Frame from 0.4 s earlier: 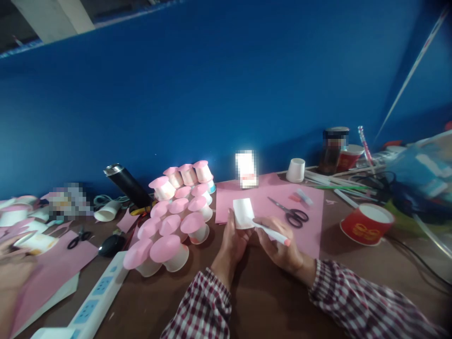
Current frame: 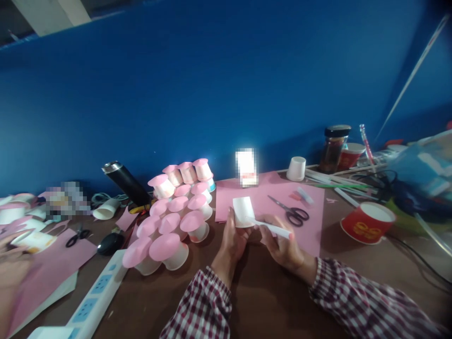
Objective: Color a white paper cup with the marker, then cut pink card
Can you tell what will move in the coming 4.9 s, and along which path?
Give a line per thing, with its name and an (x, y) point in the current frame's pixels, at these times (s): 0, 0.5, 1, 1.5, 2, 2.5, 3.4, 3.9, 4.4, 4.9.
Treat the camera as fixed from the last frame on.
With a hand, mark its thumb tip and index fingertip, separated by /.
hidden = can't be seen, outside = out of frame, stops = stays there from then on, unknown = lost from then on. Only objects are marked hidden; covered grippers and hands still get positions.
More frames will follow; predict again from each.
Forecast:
white marker with pink end: (273, 229) (274, 228) (274, 228) (274, 227) (273, 225) (278, 220) (282, 214) stops
left hand: (232, 205)/(246, 208) (235, 207)/(247, 207) (235, 207)/(244, 205) (236, 206)/(245, 206) (239, 207)/(248, 208) (240, 207)/(252, 207) (236, 207)/(256, 211) stops
right hand: (261, 226)/(255, 221) (262, 225)/(256, 219) (260, 225)/(253, 223) (262, 227)/(255, 224) (263, 223)/(258, 221) (268, 218)/(263, 216) (273, 212)/(268, 208) stops

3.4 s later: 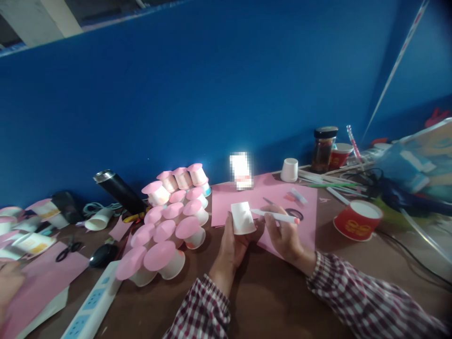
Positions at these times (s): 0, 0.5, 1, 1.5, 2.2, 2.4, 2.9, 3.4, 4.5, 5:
white marker with pink end: (275, 217) (275, 217) (275, 217) (276, 215) (268, 226) (269, 226) (269, 226) stops
left hand: (231, 211)/(251, 214) (233, 212)/(251, 214) (233, 212)/(252, 213) (232, 211)/(251, 214) (232, 211)/(246, 214) (233, 211)/(246, 215) stops
right hand: (267, 214)/(262, 211) (265, 214)/(261, 212) (265, 216)/(260, 213) (266, 213)/(262, 212) (260, 225)/(254, 220) (259, 225)/(253, 219) (259, 224)/(255, 219) (260, 223)/(255, 219) stops

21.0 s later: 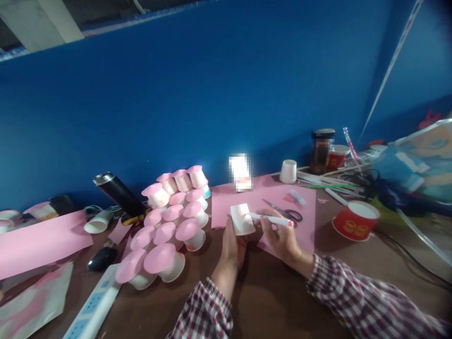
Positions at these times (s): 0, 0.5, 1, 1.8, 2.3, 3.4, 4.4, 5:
white marker with pink end: (272, 219) (271, 220) (271, 220) (271, 220) (272, 219) (269, 226) stops

